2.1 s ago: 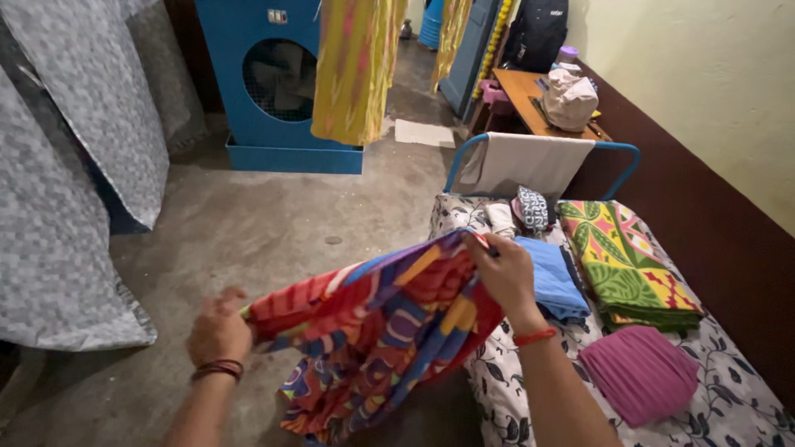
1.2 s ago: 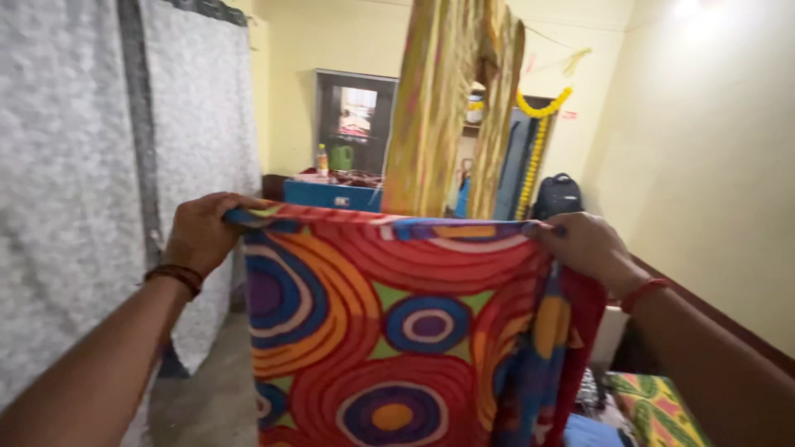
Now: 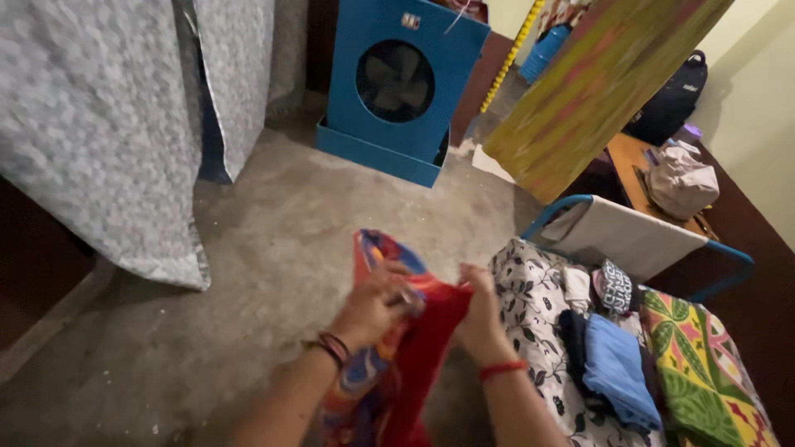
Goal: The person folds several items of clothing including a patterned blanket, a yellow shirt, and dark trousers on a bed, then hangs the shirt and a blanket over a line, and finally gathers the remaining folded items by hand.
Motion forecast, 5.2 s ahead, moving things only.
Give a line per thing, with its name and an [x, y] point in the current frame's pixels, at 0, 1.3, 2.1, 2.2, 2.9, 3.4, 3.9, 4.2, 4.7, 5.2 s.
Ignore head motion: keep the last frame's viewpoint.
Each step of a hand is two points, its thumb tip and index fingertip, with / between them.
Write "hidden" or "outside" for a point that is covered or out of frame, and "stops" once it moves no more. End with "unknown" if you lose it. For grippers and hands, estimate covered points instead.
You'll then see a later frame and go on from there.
red blanket with circle pattern: [391, 341] [373, 421] [470, 382] [499, 380] [575, 340] [526, 337] [519, 372] [520, 366] [522, 372] [550, 389]
left hand: [408, 290]/[405, 280] [395, 333]/[389, 308] [368, 358]/[368, 354] [390, 364]/[381, 358] [388, 155]/[412, 136] [320, 104]/[354, 62] [245, 112]/[269, 79] [271, 125]/[289, 94] [306, 170]/[303, 142] [613, 221]/[632, 216]
right hand: [471, 273]/[468, 276] [430, 330]/[429, 309] [653, 323]/[651, 295] [738, 322]/[739, 294] outside outside outside outside [774, 313]/[790, 304] [626, 346]/[595, 342]

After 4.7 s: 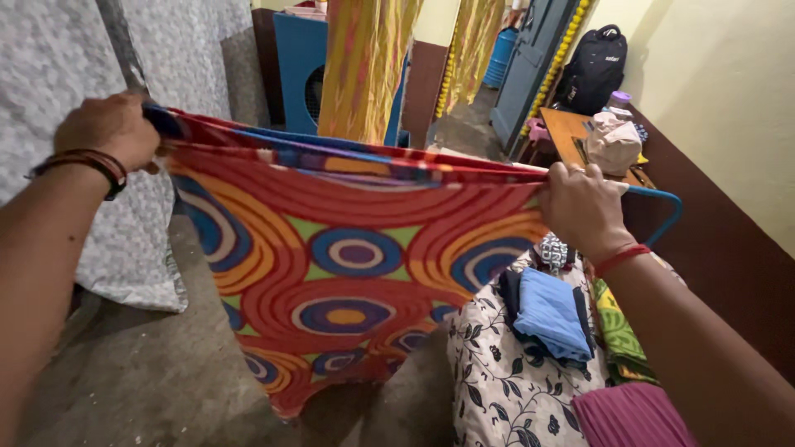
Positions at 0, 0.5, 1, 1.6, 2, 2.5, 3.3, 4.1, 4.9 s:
red blanket with circle pattern: [348, 267] [373, 278] [409, 250] [434, 248] [472, 263] [522, 298] [423, 252] [512, 239] [531, 298]
left hand: [144, 133]/[143, 114] [404, 140]/[424, 135] [399, 216]/[381, 191] [389, 271]/[394, 265] [419, 309]/[407, 297] [403, 249]/[401, 245] [381, 196]/[380, 191] [377, 180]/[401, 189] [444, 179]/[453, 178]
right hand: [544, 189]/[558, 181] [409, 226]/[407, 236] [453, 140]/[447, 138] [548, 139]/[529, 133] [603, 132]/[573, 126] outside/[762, 181] [488, 194]/[489, 178] [741, 210]/[725, 159] outside

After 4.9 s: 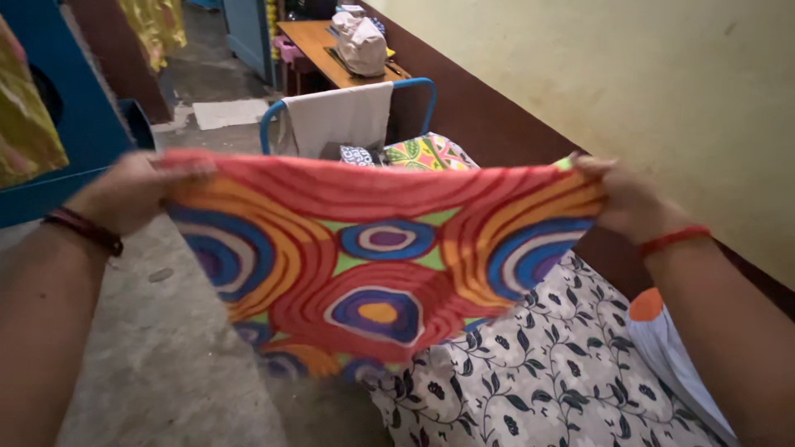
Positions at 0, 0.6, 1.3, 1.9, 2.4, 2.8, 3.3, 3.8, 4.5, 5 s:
red blanket with circle pattern: [379, 261] [455, 242] [711, 276] outside [788, 333] outside [782, 358] [695, 395] [612, 389] [584, 402]
left hand: [212, 182]/[222, 173] [315, 72]/[326, 82] [603, 113]/[617, 92] [672, 176]/[692, 160] [692, 180]/[697, 171] [719, 146]/[734, 146] [651, 157]/[667, 155] [620, 166]/[640, 159] [553, 278]/[552, 276] [482, 324]/[483, 323]
right hand: [578, 152]/[561, 159] [758, 210]/[716, 208] outside outside outside outside outside outside outside outside

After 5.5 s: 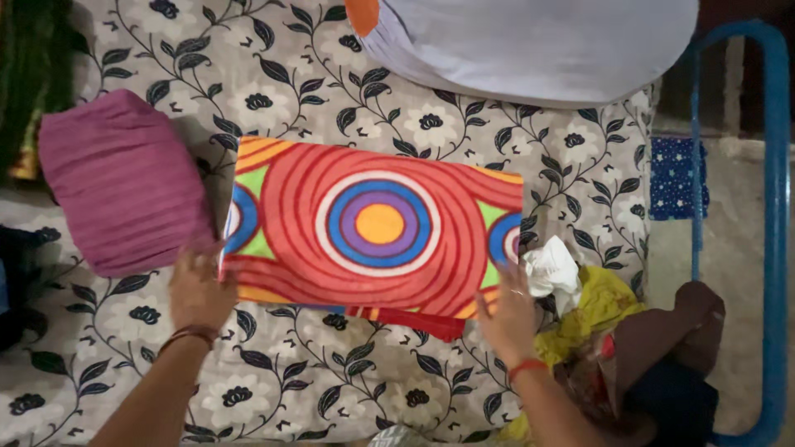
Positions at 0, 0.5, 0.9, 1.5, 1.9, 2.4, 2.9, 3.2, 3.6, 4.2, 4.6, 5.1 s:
red blanket with circle pattern: [376, 230] [377, 229] [371, 229] [374, 237] [372, 239] [348, 268] [91, 393] outside outside outside outside outside
left hand: [230, 267]/[221, 239] [248, 287]/[206, 282] [217, 279]/[176, 273] [264, 236]/[215, 230] [267, 235]/[229, 244] [245, 258]/[207, 233] outside outside outside outside outside outside
right hand: [476, 296]/[501, 263] [475, 317]/[449, 281] [483, 327]/[453, 292] [493, 239]/[516, 241] [484, 257]/[482, 268] [472, 272]/[476, 257] [334, 298]/[341, 270] [159, 300]/[171, 269] [86, 228]/[111, 194] outside outside/[31, 78] outside

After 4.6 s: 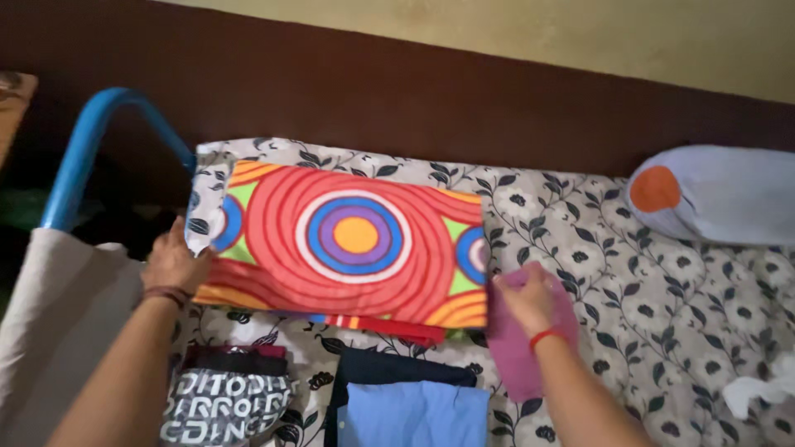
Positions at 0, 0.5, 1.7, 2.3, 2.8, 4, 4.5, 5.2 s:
red blanket with circle pattern: [352, 242] [354, 219] stops
left hand: [211, 248]/[178, 216] [472, 387]/[473, 373] outside outside outside outside outside outside
right hand: [498, 278]/[525, 263] [472, 377]/[471, 363] outside outside outside outside outside outside

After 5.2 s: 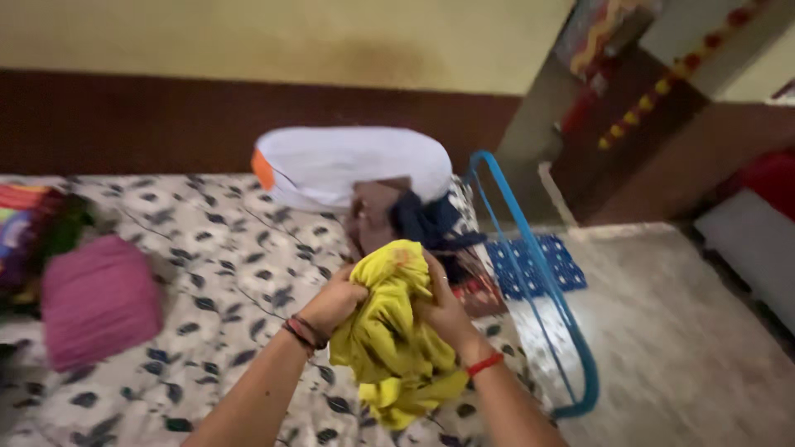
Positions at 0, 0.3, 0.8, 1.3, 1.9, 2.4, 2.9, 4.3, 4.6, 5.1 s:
yellow patterned shirt: [395, 333] [251, 322] [91, 295] outside outside outside hidden hidden hidden hidden
left hand: [372, 297]/[390, 280] [252, 254]/[260, 216] outside unknown
right hand: [415, 295]/[415, 258] [336, 265]/[315, 208] [71, 94]/[64, 102] outside outside outside unknown

